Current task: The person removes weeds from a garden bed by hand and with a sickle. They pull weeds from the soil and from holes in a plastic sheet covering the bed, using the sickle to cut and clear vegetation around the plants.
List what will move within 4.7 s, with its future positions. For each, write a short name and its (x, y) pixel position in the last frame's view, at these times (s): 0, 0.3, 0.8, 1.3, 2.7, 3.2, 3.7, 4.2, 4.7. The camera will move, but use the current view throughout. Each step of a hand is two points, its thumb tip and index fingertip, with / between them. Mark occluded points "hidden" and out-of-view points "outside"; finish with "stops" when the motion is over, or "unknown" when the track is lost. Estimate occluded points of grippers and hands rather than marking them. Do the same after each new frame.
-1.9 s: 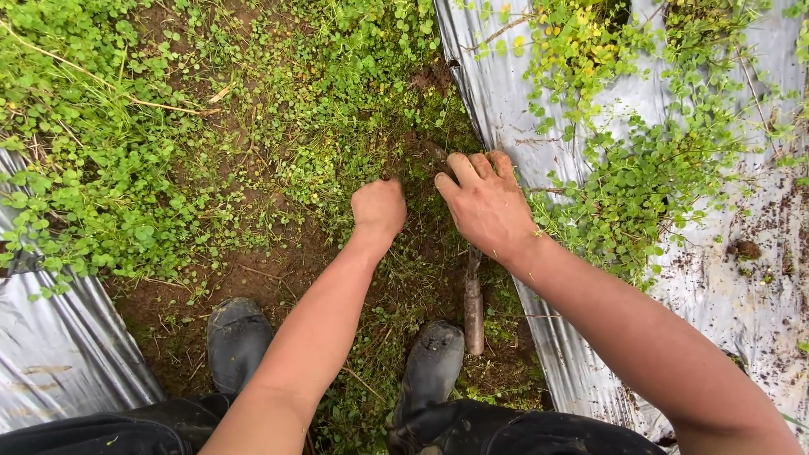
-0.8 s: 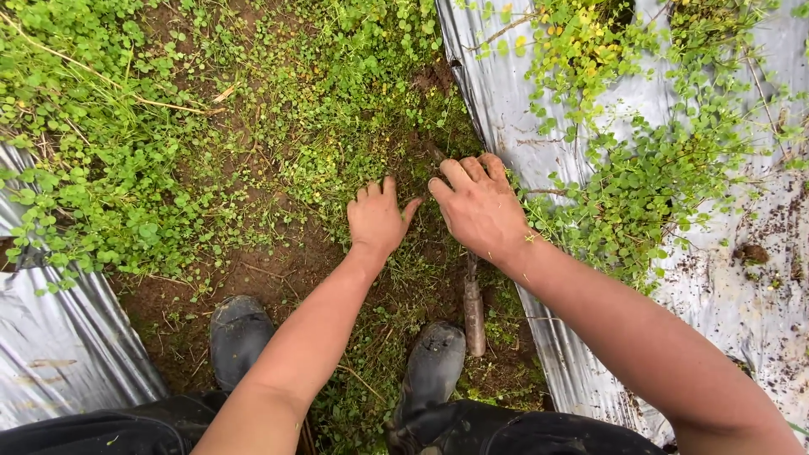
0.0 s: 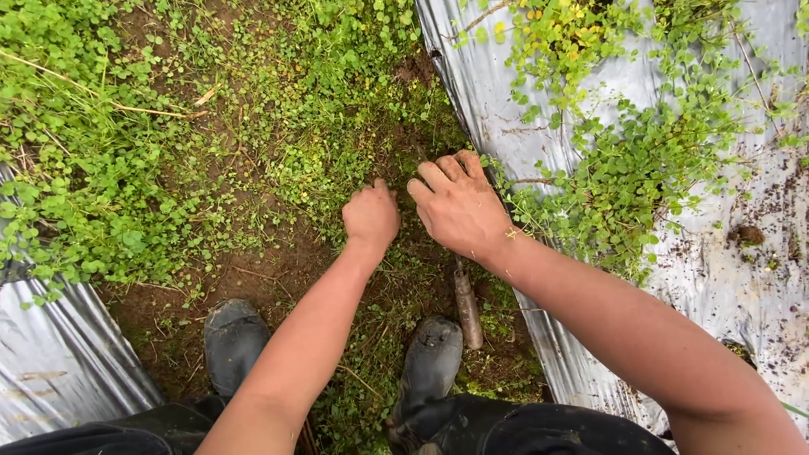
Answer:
curved sickle with wooden handle: (460, 268) (459, 268) (459, 269) (466, 271) (467, 269) (462, 276) (444, 206) stops
left hand: (393, 197)/(378, 191) (414, 243)/(403, 244) (408, 221)/(398, 227) (413, 225)/(381, 203) (389, 281)/(386, 274) (315, 201)/(311, 190) (361, 178)/(358, 170) (371, 202)/(349, 173) (356, 247)/(350, 240)
right hand: (420, 199)/(423, 194) (419, 198)/(422, 191) (420, 200)/(423, 195) (422, 205)/(426, 200) (429, 203)/(427, 195) (418, 202)/(411, 194) (440, 230)/(447, 195) (438, 225)/(444, 202) (437, 227)/(443, 201)

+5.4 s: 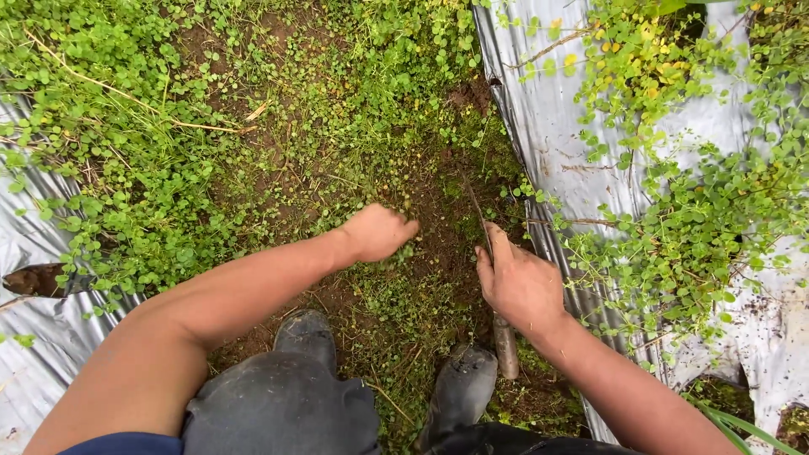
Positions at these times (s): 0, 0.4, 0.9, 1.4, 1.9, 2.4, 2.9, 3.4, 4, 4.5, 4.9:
left hand: (405, 233)/(400, 229) (397, 181)/(386, 171) (415, 227)/(395, 207) (386, 195)/(381, 194) (404, 213)/(394, 203) (429, 276)/(389, 272) (381, 230)/(380, 226) (411, 234)/(391, 205) (394, 241)/(372, 249) (377, 226)/(385, 214) (374, 191)/(351, 169)

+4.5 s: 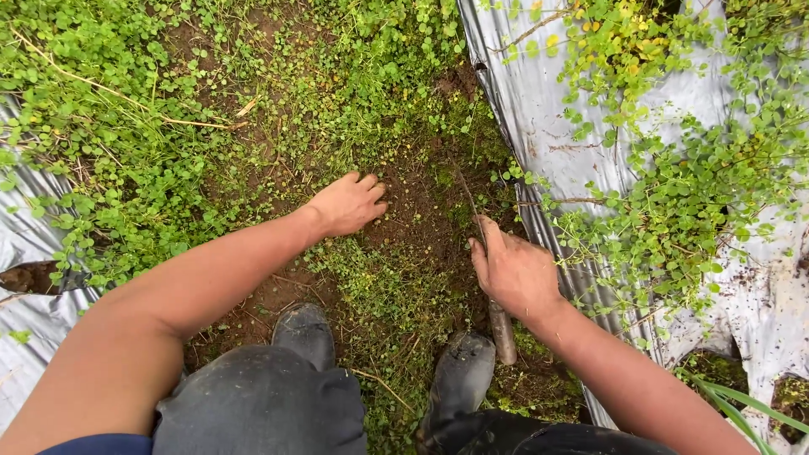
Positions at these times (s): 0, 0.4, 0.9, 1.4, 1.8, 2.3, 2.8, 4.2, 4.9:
curved sickle with wooden handle: (480, 230) (479, 227) (478, 228) (476, 225) (481, 228) (453, 243) (457, 253) (473, 236) (469, 231)
left hand: (369, 217)/(376, 205) (364, 182)/(341, 162) (339, 167)/(329, 168) (362, 207)/(353, 207) (390, 224)/(357, 214) (360, 202)/(355, 197) (367, 194)/(353, 190) (351, 243)/(347, 255) (350, 248)/(346, 246)
right hand: (474, 246)/(480, 220) (472, 245)/(478, 219) (472, 244)/(477, 219) (472, 248)/(477, 220) (475, 245)/(483, 225) (458, 280)/(464, 261) (463, 292)/(472, 278) (470, 284)/(469, 292) (473, 271)/(458, 280)

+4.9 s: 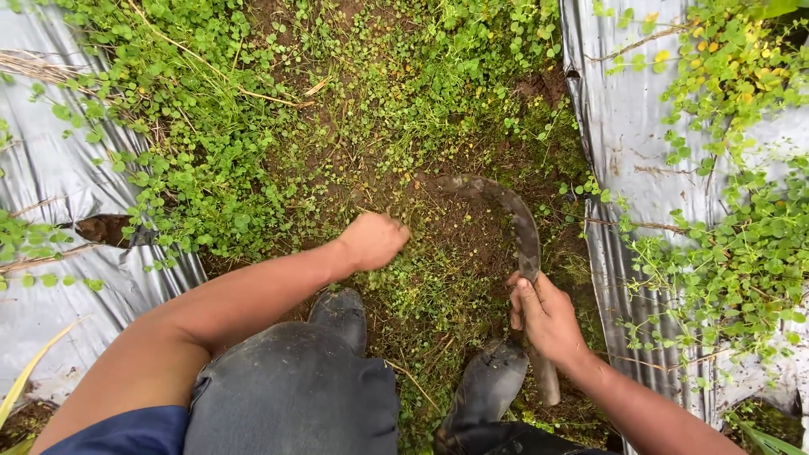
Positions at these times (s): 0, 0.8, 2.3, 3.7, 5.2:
curved sickle with wooden handle: (527, 240) (527, 240) (557, 296) stops
clump of leafy green weeds: (741, 255) (741, 255) (741, 255) (796, 257) (741, 235)
left hand: (398, 239)/(393, 236) (376, 231)/(379, 226) (572, 250)/(601, 233) (808, 280)/outside (644, 261)/(713, 212)
right hand: (527, 281)/(508, 288) (512, 289)/(530, 280) (684, 276)/(689, 262) (749, 345)/(779, 326) (804, 246)/outside

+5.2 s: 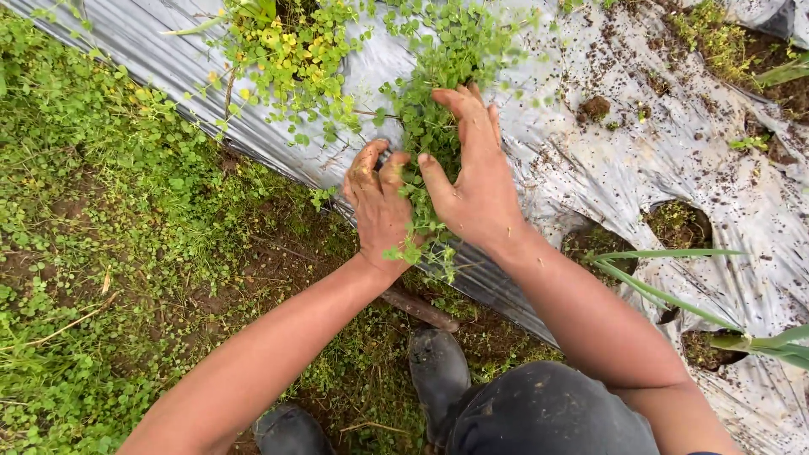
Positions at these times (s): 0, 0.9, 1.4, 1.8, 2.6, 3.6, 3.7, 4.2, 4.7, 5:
curved sickle with wooden handle: (389, 296) (389, 296) (389, 296) (389, 296) (389, 296) (382, 289) (380, 277) (384, 273) (631, 300) (691, 234)
clump of leafy green weeds: (432, 158) (449, 165) (450, 171) (426, 202) (441, 221) (445, 194) (418, 184) (428, 177) (459, 189) (474, 236)
left hand: (418, 215)/(404, 157) (405, 159)/(405, 126) (420, 158)/(426, 131) (464, 182)/(477, 140) (457, 212)/(470, 204) (448, 166)/(467, 167) (457, 166)/(442, 153) (444, 187)/(427, 162) (351, 7)/(343, 35) (514, 159)/(462, 99)
right hand: (430, 157)/(436, 99) (466, 171)/(489, 106) (461, 136)/(486, 84) (441, 225)/(411, 207) (486, 136)/(506, 82) (422, 316)/(405, 300) (391, 312)/(384, 290) (392, 305)/(393, 291) (604, 344)/(585, 348) (614, 309)/(596, 324)

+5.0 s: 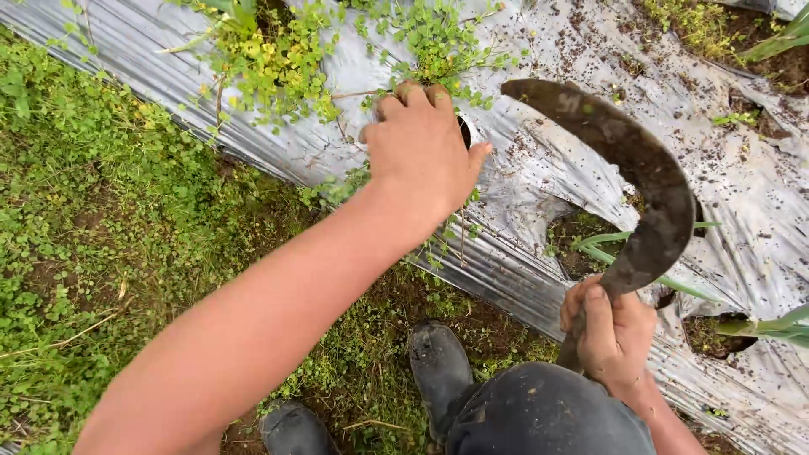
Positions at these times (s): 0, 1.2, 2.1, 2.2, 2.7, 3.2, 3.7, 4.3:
curved sickle with wooden handle: (666, 209) (533, 207) (538, 199) (551, 202) (552, 204) (558, 215) (543, 188) (566, 206)
clump of leafy green weeds: (449, 221) (440, 174) (438, 166) (439, 164) (439, 165) (439, 167) (437, 161) (437, 169)
left hand: (484, 144)/(431, 91) (429, 167)/(429, 152) (419, 166)/(424, 156) (417, 167)/(423, 159) (416, 166)/(422, 150) (417, 166)/(418, 155) (425, 174)/(416, 167) (416, 166)/(415, 159)
right hand: (594, 288)/(578, 305) (527, 269)/(521, 301) (528, 260)/(529, 295) (541, 265)/(543, 299) (554, 272)/(553, 304) (557, 280)/(565, 318) (528, 254)/(515, 276) (556, 264)/(561, 308)

